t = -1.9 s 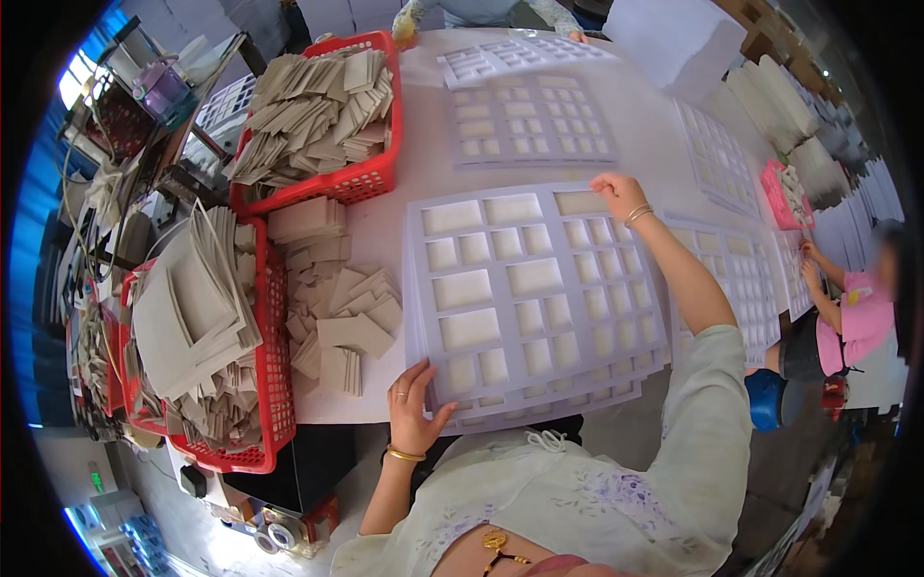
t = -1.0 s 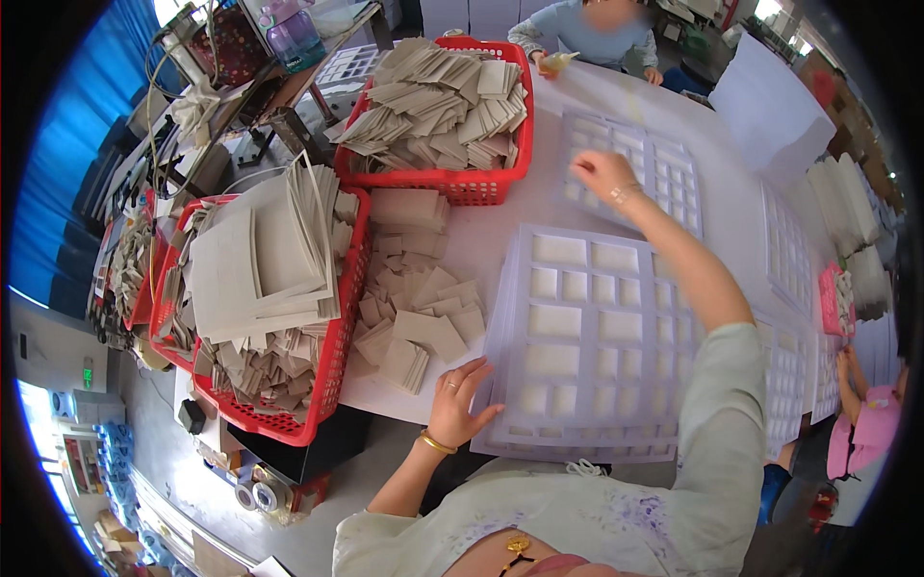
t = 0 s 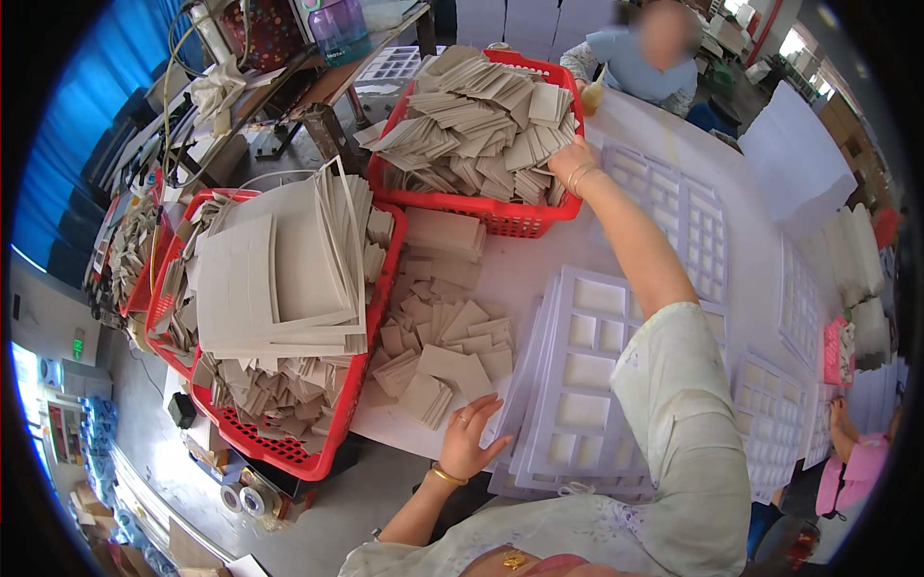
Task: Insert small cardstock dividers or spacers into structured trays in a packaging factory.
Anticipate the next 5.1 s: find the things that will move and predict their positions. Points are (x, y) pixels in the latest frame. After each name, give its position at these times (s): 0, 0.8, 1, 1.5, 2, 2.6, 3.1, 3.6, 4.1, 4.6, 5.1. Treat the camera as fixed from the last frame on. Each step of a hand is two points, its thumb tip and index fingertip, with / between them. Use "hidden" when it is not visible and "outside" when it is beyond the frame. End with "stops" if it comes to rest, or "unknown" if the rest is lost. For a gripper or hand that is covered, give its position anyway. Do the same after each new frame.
grey rectangular card: hidden (596, 289) (629, 302) (594, 294) stops
grey rectangular card: hidden (629, 294) (665, 310) (686, 303) (665, 307) (650, 310) stops
left hand: (509, 438)/(500, 403) (567, 314)/(570, 264) (597, 328)/(604, 278) (561, 304)/(575, 272) (566, 309)/(578, 270) (554, 324)/(562, 294) (489, 403)/(487, 381) (402, 426)/(400, 422) (278, 359)/(264, 353) (294, 354)/(276, 348) (285, 361)/(278, 361)
right hand: (562, 169)/(562, 172) (626, 303)/(622, 303) (656, 314)/(654, 316) (684, 303)/(680, 307) (664, 312)/(663, 318) (653, 319)/(660, 323) (652, 318)/(646, 318) (657, 303)/(650, 296) (381, 351)/(386, 349) (345, 358)/(346, 351) (320, 365)/(320, 354)

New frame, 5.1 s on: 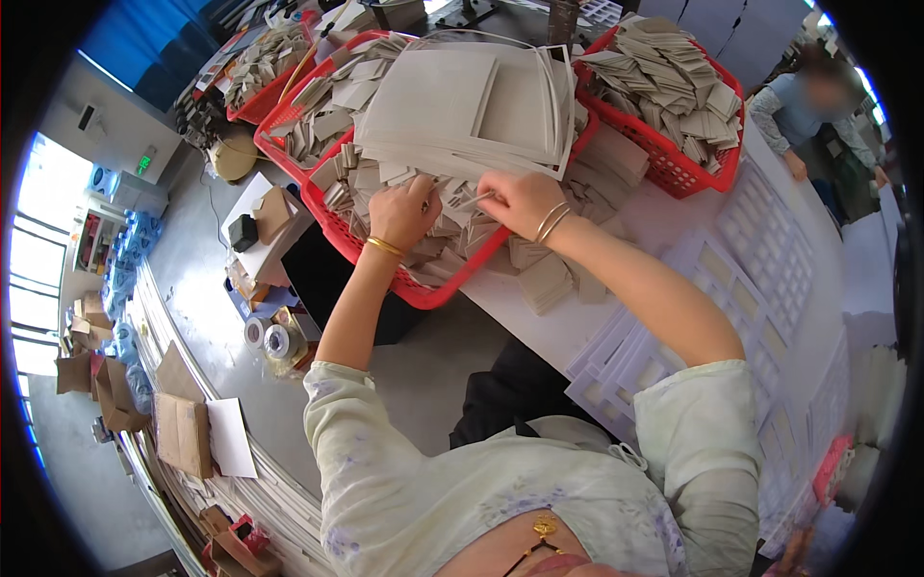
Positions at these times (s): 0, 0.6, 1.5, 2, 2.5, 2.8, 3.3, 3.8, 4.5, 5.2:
small grey cardstock square: (471, 201) (586, 222) (711, 300) stops
small grey cardstock square: hidden hidden hidden hidden (733, 291) (726, 316) (718, 317) (729, 319) stops
left hand: (435, 190)/(429, 187) (478, 210)/(477, 204) (682, 262)/(684, 260) (683, 266)/(686, 265) (692, 284)/(703, 285) (691, 310)/(700, 309) (675, 284)/(685, 277) (678, 281)/(694, 278) (394, 200)/(390, 196) (469, 220)/(456, 222)
right hand: (483, 201)/(486, 192) (599, 231)/(598, 227) (713, 285)/(711, 281) (708, 288)/(707, 285) (738, 286)/(735, 280) (732, 307)/(731, 302) (720, 317)/(722, 307) (741, 302)/(738, 289) (711, 314)/(707, 306) unknown

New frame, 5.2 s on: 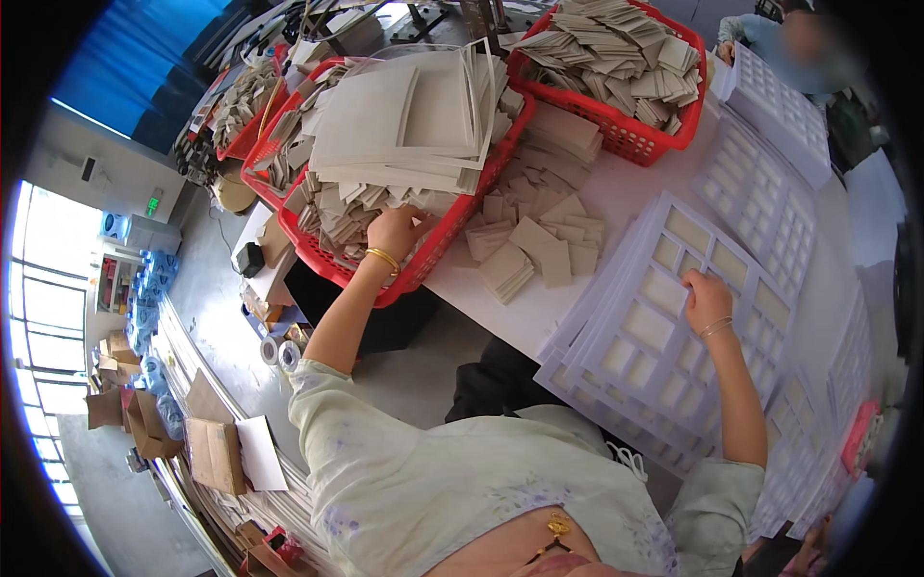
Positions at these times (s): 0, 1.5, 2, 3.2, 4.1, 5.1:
wide grey card: hidden hidden hidden (633, 233) (649, 328) (645, 323)
wide grey card: hidden hidden hidden (638, 230) (689, 303) (659, 289)
left hand: (429, 221)/(419, 224) (554, 308)/(562, 297) (514, 296)/(518, 286) (528, 232)/(526, 215) (628, 313)/(636, 299) (516, 329)/(516, 317)

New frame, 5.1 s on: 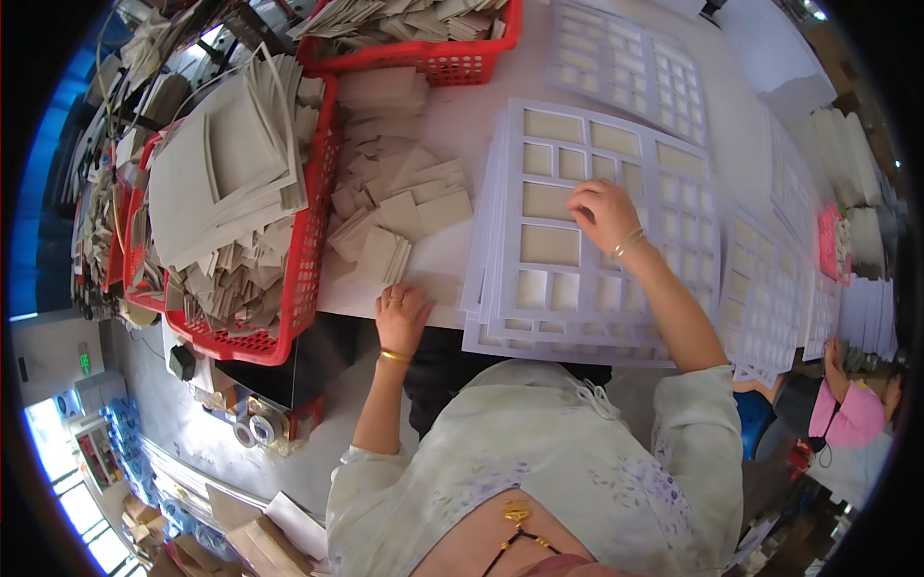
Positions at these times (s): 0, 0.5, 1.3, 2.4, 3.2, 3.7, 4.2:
small grey cardstock piece: hidden hidden hidden (518, 258) (528, 288) stops
small grey cardstock piece: hidden hidden hidden (532, 255) (558, 292) stops
left hand: (429, 305)/(422, 293) (444, 284)/(437, 271) (444, 283)/(444, 272) (496, 261)/(497, 254) (517, 272)/(527, 264) (521, 283)/(531, 276) (515, 309)/(528, 296)
right hand: (577, 205)/(577, 206) (552, 192)/(550, 193) (362, 187)/(361, 175) (545, 254)/(553, 253) (569, 284)/(569, 276) (563, 291)/(566, 282) (563, 308)/(559, 299)

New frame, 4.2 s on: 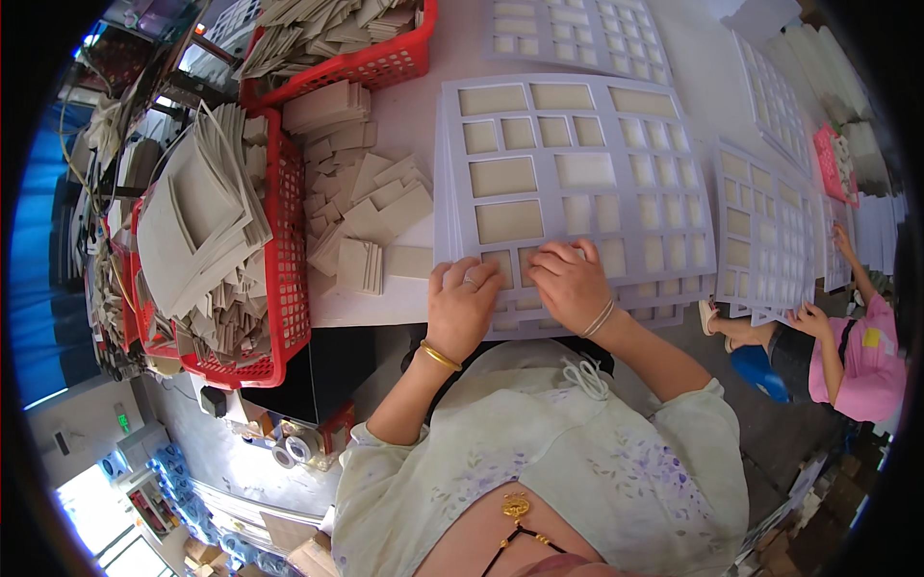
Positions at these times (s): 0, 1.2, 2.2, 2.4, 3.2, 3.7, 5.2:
lavender compartment tray: (580, 185) (594, 174) (792, 236) stops
long grey cardstock strip: (642, 102) (637, 77) hidden hidden hidden hidden hidden
long grey cardstock strip: hidden hidden hidden hidden (329, 109) (340, 100) (640, 130)
left hand: (491, 291)/(500, 277) (469, 307)/(459, 257) (472, 304)/(460, 256) (483, 303)/(470, 254) (498, 308)/(481, 256) (496, 306)/(479, 255) (482, 308)/(466, 261)
right hand: (540, 281)/(533, 273) (721, 250)/(718, 238) (785, 195)/(785, 192) (689, 117)/(686, 114) (359, 110)/(354, 95) (378, 109)/(379, 87) (677, 148)/(665, 145)

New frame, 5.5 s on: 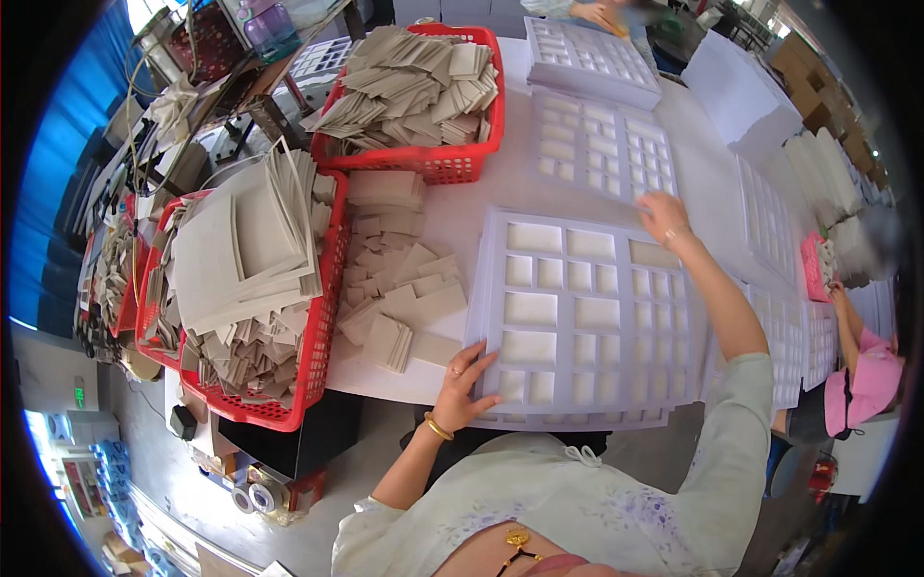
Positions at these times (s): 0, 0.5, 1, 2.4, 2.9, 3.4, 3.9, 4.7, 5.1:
grey rectangular card: hidden hidden hidden (537, 227) (518, 245) (519, 247) (526, 246) (537, 241) hidden
grey rectangular card: hidden hidden hidden (559, 222) (599, 226) (583, 246) (578, 250) (582, 248) hidden
left hand: (498, 400)/(493, 355) (507, 407)/(501, 362) (507, 405)/(501, 360) (521, 241)/(516, 219) (496, 235)/(499, 226) (500, 236)/(502, 229) (506, 248)/(507, 240) (389, 354)/(391, 347) (335, 362)/(332, 354)
right hand: (642, 216)/(638, 213) (458, 127)/(452, 114) (462, 127)/(452, 114) (593, 232)/(598, 241) (625, 233)/(623, 217) (606, 246)/(604, 229) (599, 256)/(603, 238) (601, 264)/(593, 265) (506, 253)/(497, 250)

